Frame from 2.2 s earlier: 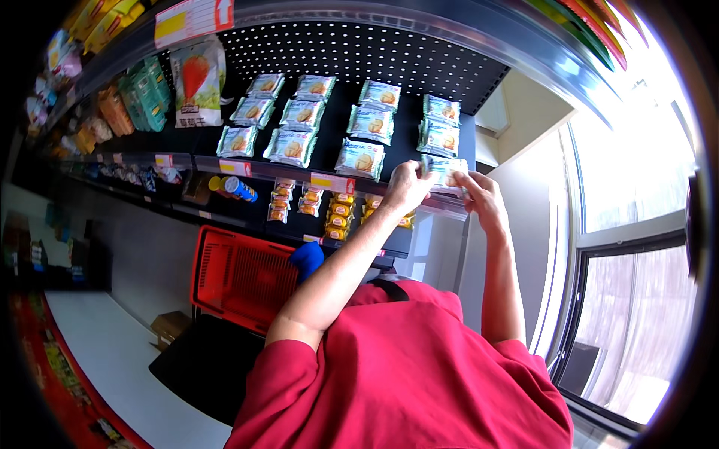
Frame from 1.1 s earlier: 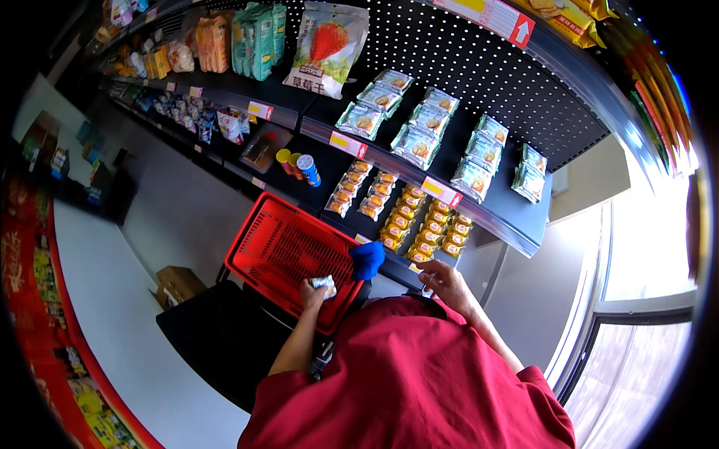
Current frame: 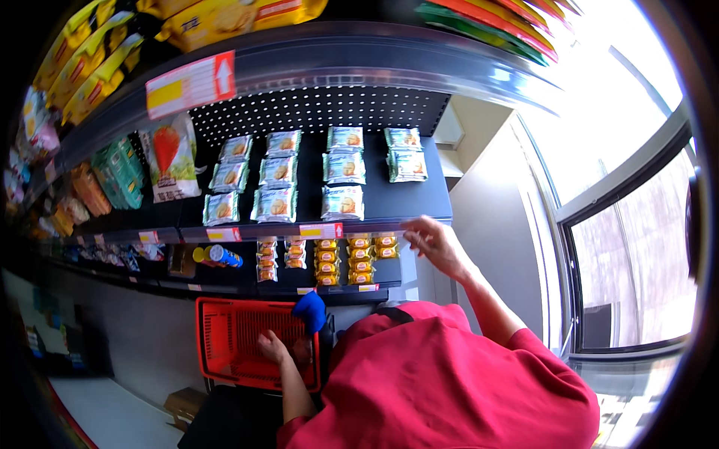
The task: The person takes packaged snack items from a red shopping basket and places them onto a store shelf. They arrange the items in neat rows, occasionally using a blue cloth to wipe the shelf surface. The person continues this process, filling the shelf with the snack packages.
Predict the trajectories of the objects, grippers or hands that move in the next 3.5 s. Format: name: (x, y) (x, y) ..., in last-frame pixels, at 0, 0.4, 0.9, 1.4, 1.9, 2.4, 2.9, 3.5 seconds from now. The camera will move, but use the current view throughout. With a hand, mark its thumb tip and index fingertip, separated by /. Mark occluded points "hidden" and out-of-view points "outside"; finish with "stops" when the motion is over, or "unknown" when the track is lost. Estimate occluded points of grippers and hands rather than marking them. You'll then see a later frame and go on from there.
pale green biscuit packet: (408, 165) (408, 165) (407, 172) (379, 234) (292, 343) (299, 343) hidden hidden
left hand: (269, 328)/(260, 333) (363, 208)/(353, 189) (398, 172)/(379, 165) (378, 246)/(359, 234) (287, 345)/(287, 345) (283, 336)/(285, 343) (312, 238)/(304, 225) (398, 150)/(375, 141)
right hand: (408, 236)/(406, 226) (433, 171)/(434, 163) (421, 168)/(421, 165) (399, 232)/(393, 219) (353, 295)/(346, 285) (364, 280)/(359, 270) (405, 211)/(403, 197) (426, 153)/(425, 150)

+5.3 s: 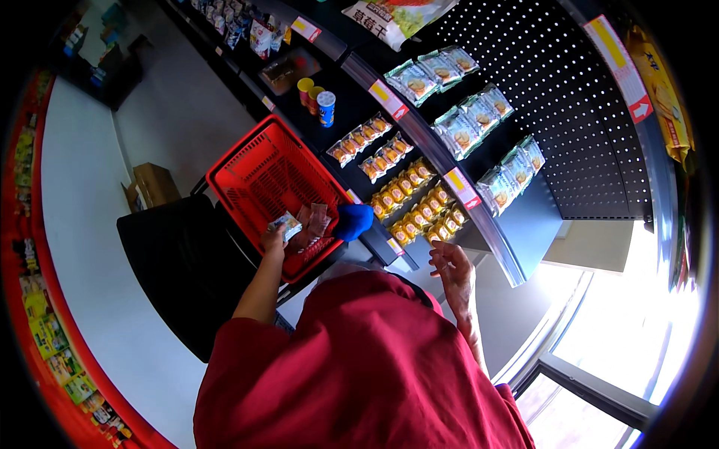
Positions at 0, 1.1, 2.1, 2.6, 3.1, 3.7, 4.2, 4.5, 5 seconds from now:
pale green biscuit packet: (285, 226) (319, 218) (319, 218) (319, 218) hidden hidden hidden hidden hidden
pale green biscuit packet: (497, 190) (497, 190) (506, 196) (392, 236) (278, 220) (277, 198) stops
left hand: (284, 221)/(277, 225) (328, 152)/(326, 142) (504, 205)/(497, 172) (393, 243)/(388, 225) (280, 219)/(273, 222) (271, 216)/(266, 221) (362, 160)/(360, 147) (489, 173)/(491, 153) (504, 167)/(494, 150)
right hand: (435, 257)/(434, 246) (471, 238)/(472, 227) (518, 211)/(520, 201) (415, 254)/(424, 233) (399, 259)/(401, 245) (399, 263)/(401, 250) (449, 245)/(452, 233) (522, 214)/(525, 203) (519, 181)/(518, 178)

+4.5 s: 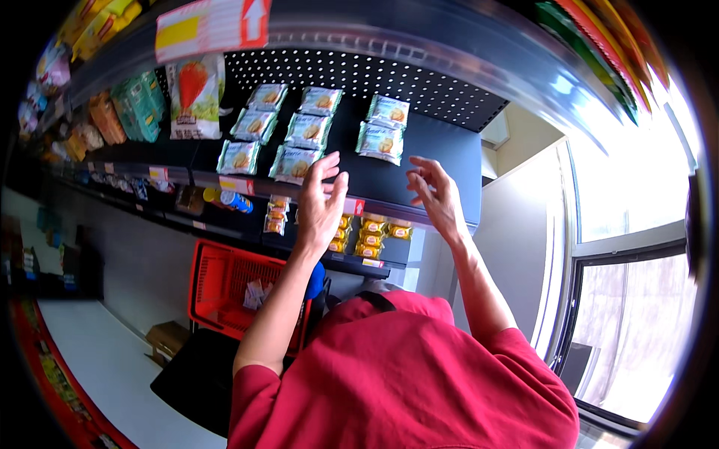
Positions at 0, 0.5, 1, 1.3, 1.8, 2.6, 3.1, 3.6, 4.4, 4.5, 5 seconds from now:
pale green biscuit packet: (381, 141) (379, 146) (342, 243) (296, 292) (257, 293) (238, 269) stops
pale green biscuit packet: (389, 111) (389, 111) (389, 111) (389, 111) (389, 111) (389, 111) (389, 111) (393, 129) (312, 266) (295, 281) (280, 297)
left hand: (344, 175)/(335, 155) (373, 145)/(358, 136) (336, 257)/(325, 237) (294, 297)/(286, 290) (256, 294)/(253, 296) (265, 285)/(262, 283) (332, 176)/(329, 159) (382, 108)/(366, 97) (315, 274)/(306, 266) (292, 288)/(287, 283) (270, 294)/(275, 297)
right hand: (412, 176)/(413, 161) (394, 145)/(400, 138) (357, 247)/(356, 226) (335, 284)/(329, 267) (355, 286)/(349, 276) (357, 282)/(353, 270) (411, 165)/(406, 157) (406, 118)/(407, 115) (338, 272)/(330, 250) (339, 280)/(329, 260) (353, 291)/(347, 280)

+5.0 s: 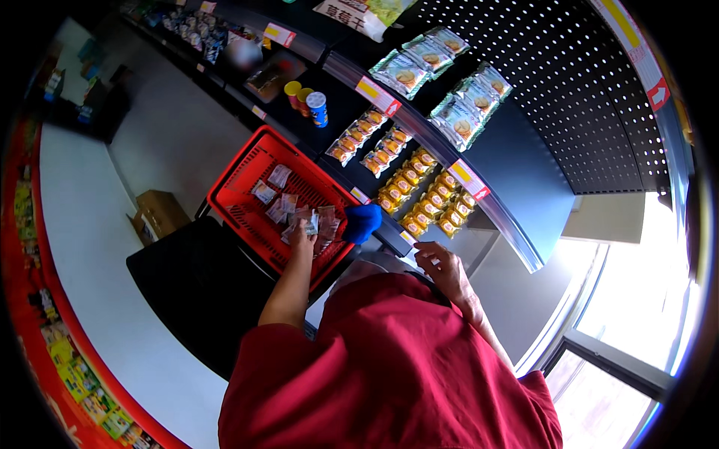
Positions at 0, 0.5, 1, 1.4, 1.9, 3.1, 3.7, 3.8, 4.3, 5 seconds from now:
pale green biscuit packet: (308, 223) (306, 208) hidden hidden hidden hidden hidden hidden hidden hidden
pale green biscuit packet: (457, 121) (457, 121) (457, 121) (450, 124) (486, 146) (298, 218) (294, 188) (294, 188) hidden hidden
left hand: (301, 217)/(302, 221) (306, 201)/(304, 206) (402, 134)/(397, 117) (443, 123)/(429, 99) (482, 155)/(466, 121) (294, 215)/(289, 217) (302, 207)/(297, 214) (312, 224)/(309, 228) (314, 167)/(310, 159) (460, 101)/(448, 81)
right hand: (419, 261)/(417, 248) (420, 258)/(419, 246) (475, 184)/(474, 169) (474, 139)/(469, 136) (498, 162)/(495, 151) (405, 254)/(404, 246) (416, 265)/(416, 256) (415, 263)/(414, 254) (425, 232)/(420, 220) (476, 111)/(480, 108)

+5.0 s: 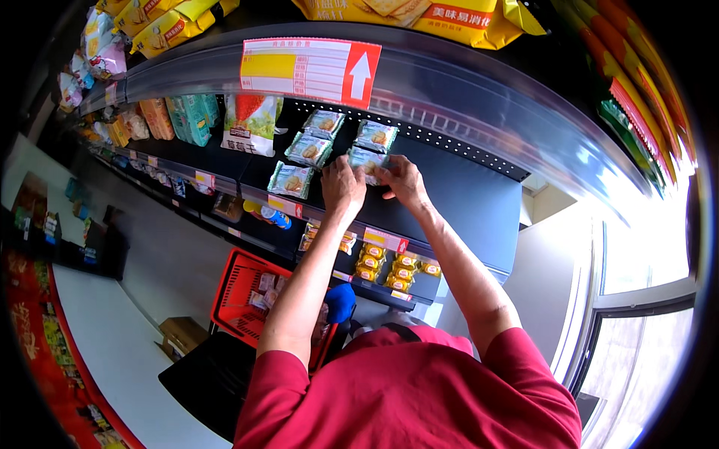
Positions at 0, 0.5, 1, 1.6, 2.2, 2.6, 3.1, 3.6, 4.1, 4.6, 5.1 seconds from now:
pale green biscuit packet: (367, 164) (364, 208) (316, 315) (282, 309) (277, 303) hidden hidden hidden hidden hidden hidden
pale green biscuit packet: (375, 136) (375, 136) (375, 136) (375, 136) (375, 136) (375, 136) (375, 136) (387, 141) (377, 216) (314, 316) (290, 304)
left hand: (360, 168)/(344, 155) (363, 220)/(341, 197) (312, 315)/(307, 312) (278, 306)/(277, 316) (286, 311)/(286, 313) (284, 295)/(282, 292) (349, 180)/(340, 161) (380, 140)/(366, 135) (376, 227)/(365, 215) (311, 318)/(308, 312) (283, 303)/(286, 309)
right hand: (377, 169)/(386, 160) (375, 218)/(379, 188) (355, 309)/(350, 298) (375, 321)/(374, 313) (378, 327)/(377, 319) (368, 312)/(365, 304) (400, 185)/(396, 177) (399, 142)/(400, 139) (390, 222)/(395, 196) (343, 318)/(337, 298) (370, 324)/(365, 312)

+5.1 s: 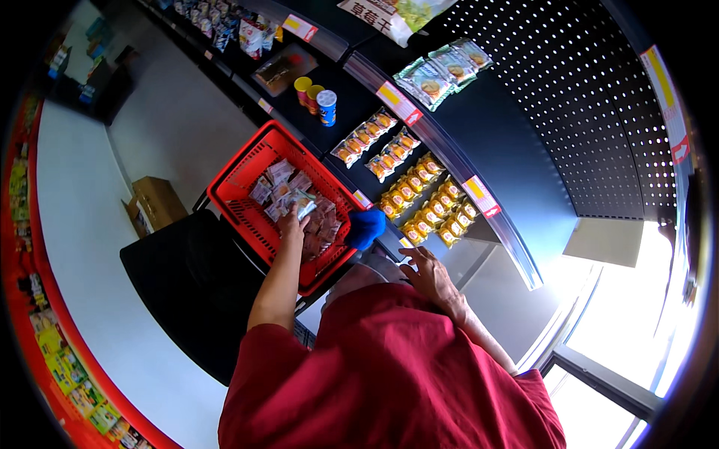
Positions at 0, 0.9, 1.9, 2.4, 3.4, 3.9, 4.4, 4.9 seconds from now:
pale green biscuit packet: (425, 83) (425, 83) (450, 139) (319, 237) (293, 203) hidden hidden hidden
pale green biscuit packet: (452, 65) (452, 65) (452, 65) (452, 65) (452, 65) (452, 65) (451, 73) (471, 105)
left hand: (293, 200)/(290, 208) (370, 107)/(366, 92) (441, 151)/(430, 115) (319, 237)/(315, 233) (297, 217)/(295, 214) (396, 89)/(394, 77) (440, 66)/(425, 52) (463, 111)/(451, 93)
right hand: (403, 268)/(402, 253) (441, 194)/(436, 175) (471, 157)/(463, 147) (372, 249)/(370, 241) (393, 250)/(388, 245) (448, 172)/(436, 161) (466, 90)/(469, 88) (483, 119)/(473, 112)

